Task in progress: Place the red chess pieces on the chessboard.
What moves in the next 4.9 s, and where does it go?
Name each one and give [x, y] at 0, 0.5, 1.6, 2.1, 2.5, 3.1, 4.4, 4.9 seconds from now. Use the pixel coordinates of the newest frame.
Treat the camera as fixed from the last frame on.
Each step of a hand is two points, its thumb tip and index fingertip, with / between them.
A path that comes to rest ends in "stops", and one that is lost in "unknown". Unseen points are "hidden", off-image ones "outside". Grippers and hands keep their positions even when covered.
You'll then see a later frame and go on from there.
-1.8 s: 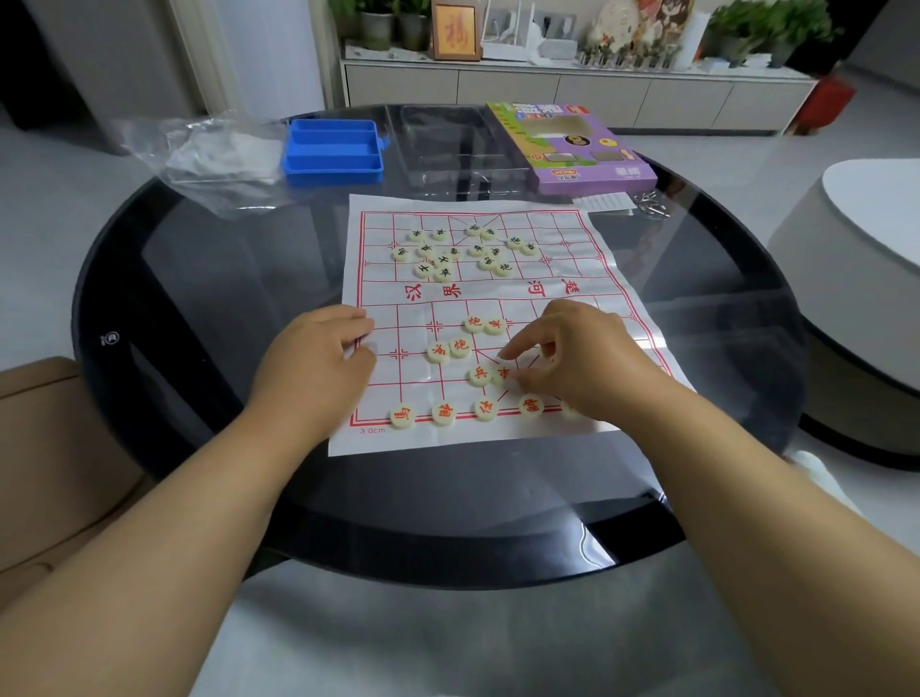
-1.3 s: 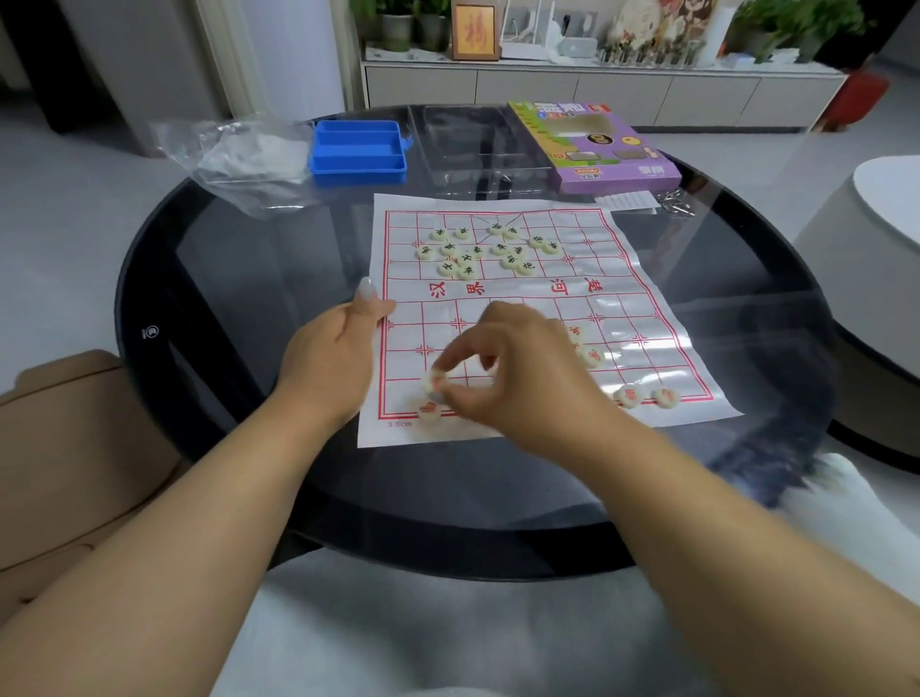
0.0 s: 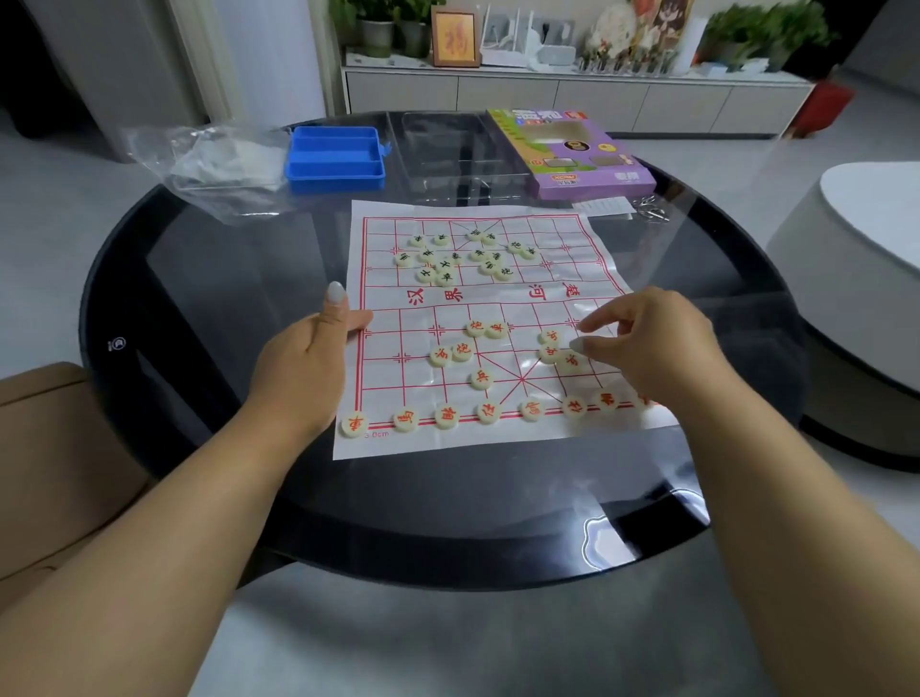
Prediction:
red chariot chess piece: [496, 331] [496, 331] [680, 391] [675, 397] stops
red soldier chess piece: [572, 361] [572, 361] [572, 361] [572, 361] [573, 360] [645, 318] hidden hidden
red soldier chess piece: [548, 354] [548, 354] [548, 354] [548, 354] [548, 354] [548, 354] [549, 354] [547, 376]
right hand: [562, 335]/[572, 325] [504, 326]/[510, 306] [668, 393]/[669, 379] [633, 356]/[637, 340] [558, 352]/[567, 337] [636, 306]/[642, 306] [543, 353]/[529, 336] [534, 344]/[522, 331]

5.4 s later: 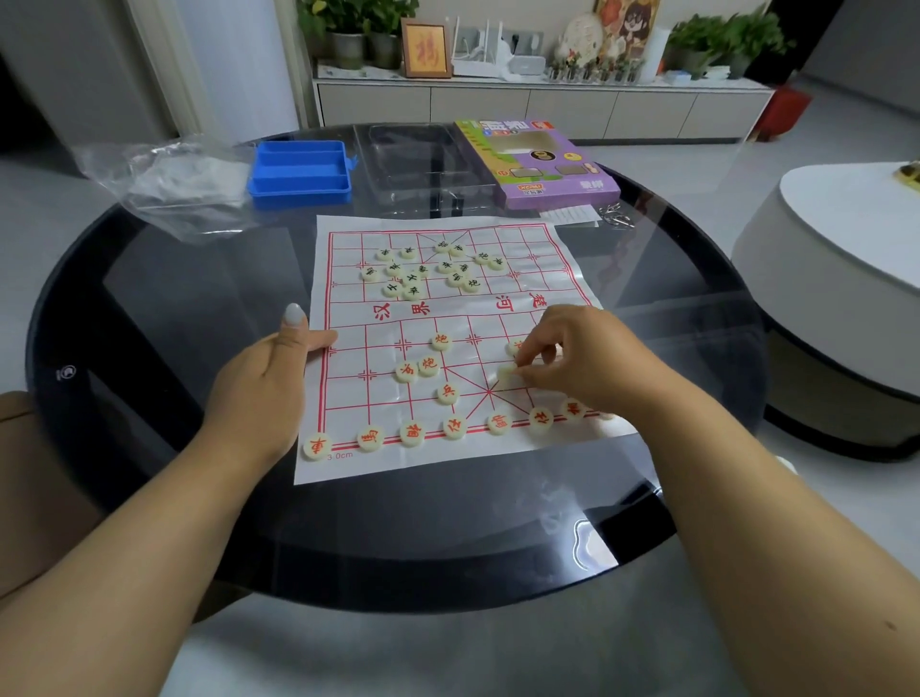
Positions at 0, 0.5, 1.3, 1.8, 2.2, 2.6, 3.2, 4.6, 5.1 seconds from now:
red soldier chess piece: [509, 377] [550, 335] [540, 334] stops
red soldier chess piece: [515, 348] [515, 348] [515, 348] [499, 334] [474, 335] stops
red cannon chess piece: [440, 342] [440, 342] [440, 342] [440, 342] [440, 342] [440, 338] [577, 313] [578, 353] [578, 353]
red cannon chess piece: [407, 371] [407, 371] [407, 371] [407, 371] [407, 371] [407, 371] [407, 371] [395, 347] [364, 372]
left hand: [290, 306]/[341, 326] [292, 305]/[340, 327] [295, 306]/[339, 326] [293, 305]/[339, 325] [290, 307]/[338, 324] [295, 308]/[343, 329] [325, 350]/[332, 326] [308, 313]/[343, 352] [308, 312]/[343, 340]
right hand: [505, 367]/[509, 362] [556, 326]/[552, 307] [535, 327]/[530, 305] [491, 331]/[491, 317] [468, 337]/[467, 319] [438, 337]/[430, 314] [562, 314]/[569, 305] [383, 349]/[384, 327] [386, 331]/[383, 304]

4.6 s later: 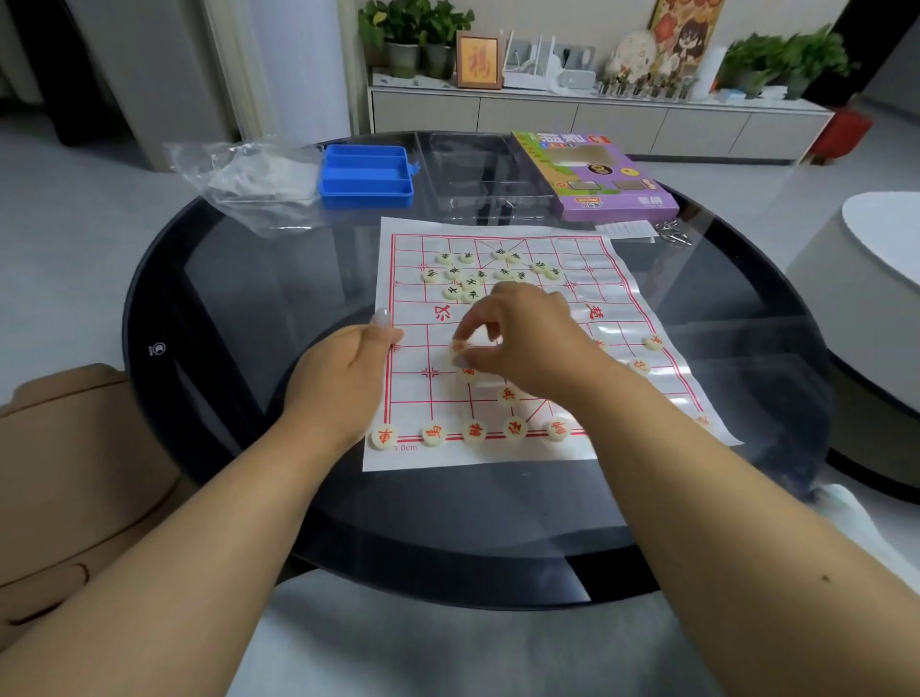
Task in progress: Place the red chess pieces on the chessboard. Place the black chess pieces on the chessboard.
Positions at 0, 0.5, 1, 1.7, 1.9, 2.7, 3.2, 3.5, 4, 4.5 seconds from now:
red cannon chess piece: [460, 348] [427, 370] stops
red soldier chess piece: [469, 374] [469, 374] [469, 370] [465, 344] stops
red soldier chess piece: [509, 392] [509, 392] [509, 392] [509, 392] [509, 392] [501, 381] [392, 347] stops
left hand: [384, 310]/[412, 349] [384, 308]/[410, 338] [372, 302]/[404, 327] [375, 303]/[406, 325] [373, 302]/[407, 326] [347, 292]/[387, 319] [340, 287]/[350, 287] [337, 285]/[367, 297] [371, 253]/[401, 275] [384, 228]/[405, 261]
right hand: [448, 349]/[448, 328] [454, 332]/[450, 306] [461, 371]/[456, 354] [454, 344]/[455, 327] [451, 348]/[454, 329] [487, 382]/[487, 367] [384, 338]/[385, 324] [399, 325]/[403, 304] [554, 256]/[551, 268] [547, 255]/[543, 259]

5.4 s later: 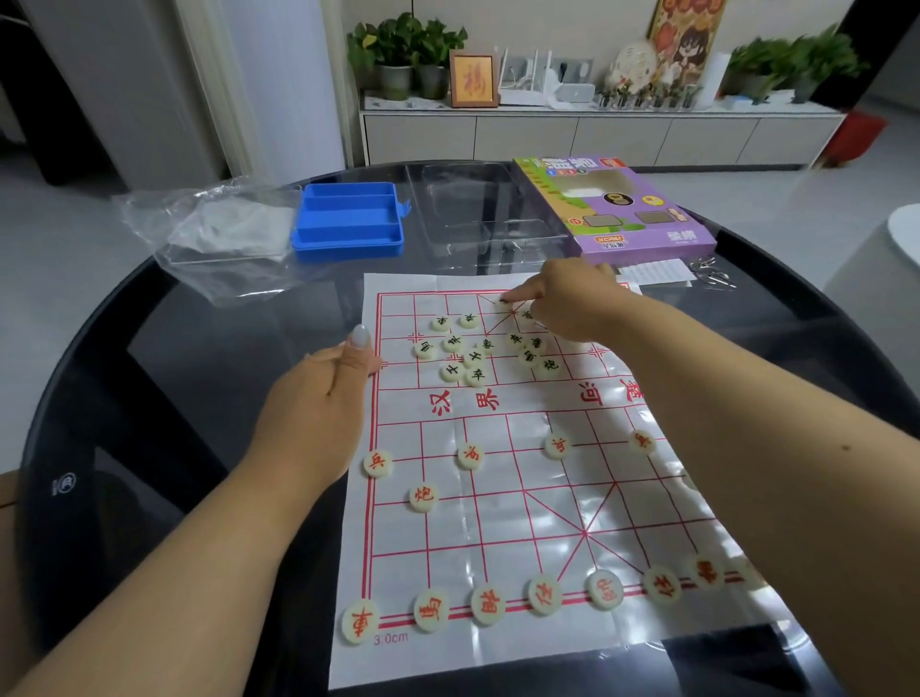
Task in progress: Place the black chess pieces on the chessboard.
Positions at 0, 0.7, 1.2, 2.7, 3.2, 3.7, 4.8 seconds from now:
black advisor chess piece: [451, 371] [451, 371] [451, 371] [538, 289] hidden hidden hidden
right hand: [543, 297]/[500, 296] [512, 288]/[495, 279] [482, 316]/[475, 302] [540, 289]/[536, 282] [512, 290]/[508, 277] [507, 290]/[498, 278] [473, 359]/[457, 347]

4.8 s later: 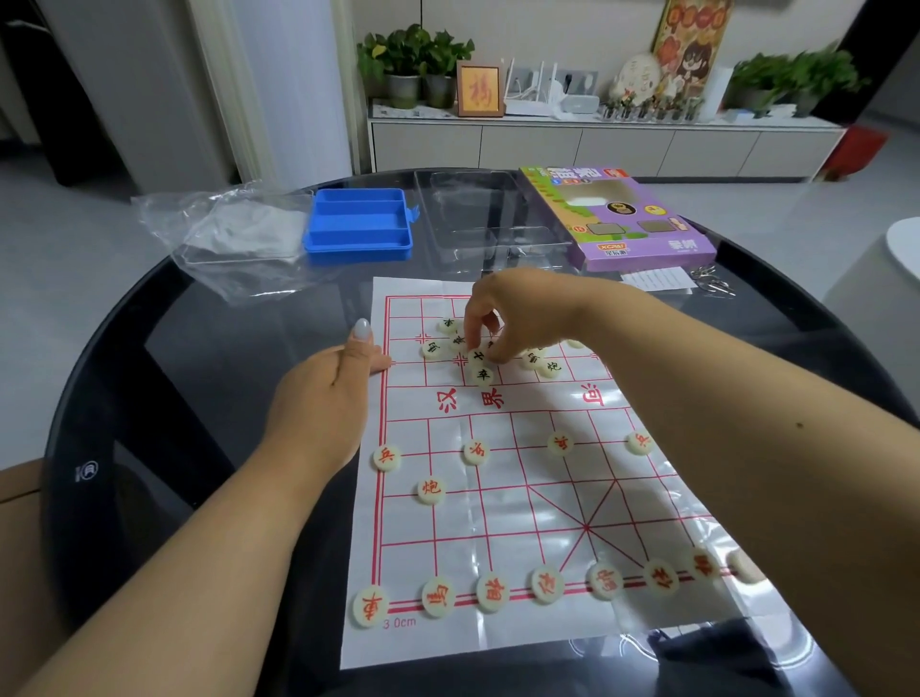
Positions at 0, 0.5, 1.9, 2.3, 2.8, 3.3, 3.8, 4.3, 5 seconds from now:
black advisor chess piece: [479, 356] [484, 288] hidden [480, 296] stops
black elephant chess piece: [539, 345] [539, 345] [539, 345] [539, 345] [539, 345] [573, 289] [569, 295] stops
right hand: [480, 360]/[464, 348] [483, 293]/[483, 287] [440, 324]/[432, 308] [526, 313]/[525, 308] [543, 345]/[530, 331] [568, 292]/[571, 286] [570, 290]/[567, 285] [538, 270]/[536, 266] [550, 310]/[545, 304]

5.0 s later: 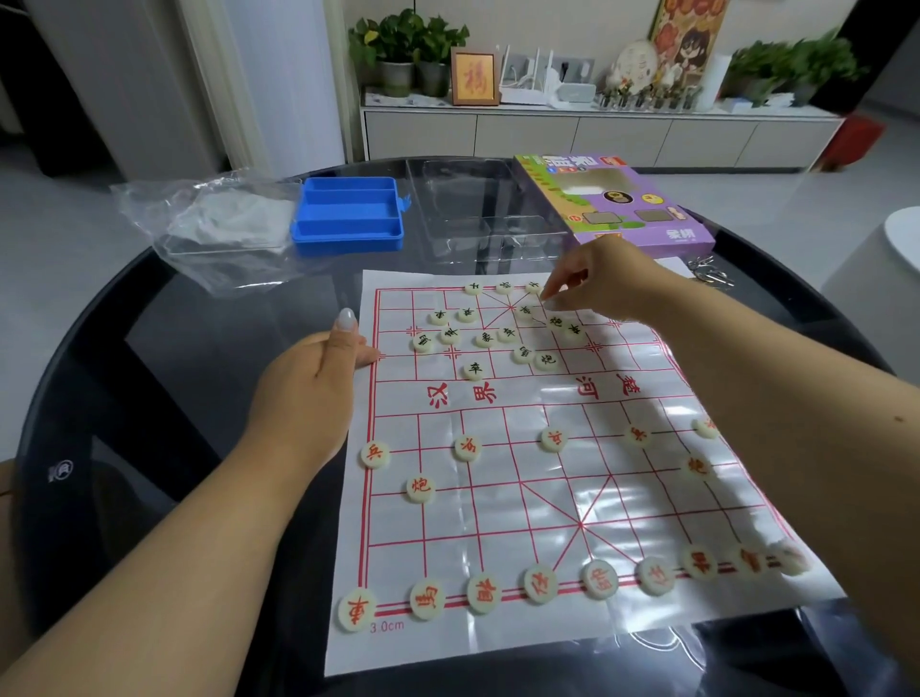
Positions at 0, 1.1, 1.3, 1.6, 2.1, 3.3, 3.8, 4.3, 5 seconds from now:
black elephant chess piece: [484, 338] [443, 290] stops
black horse chess piece: [523, 354] [523, 354] [523, 354] [523, 354] [523, 354] [524, 312] [596, 284] stops
right hand: [545, 302]/[540, 296] [436, 294]/[444, 283] [453, 277]/[457, 267] [518, 275]/[517, 268] [522, 346]/[522, 336] [519, 316]/[523, 310] [598, 283]/[598, 277] [585, 279]/[591, 269] [456, 305]/[451, 295]

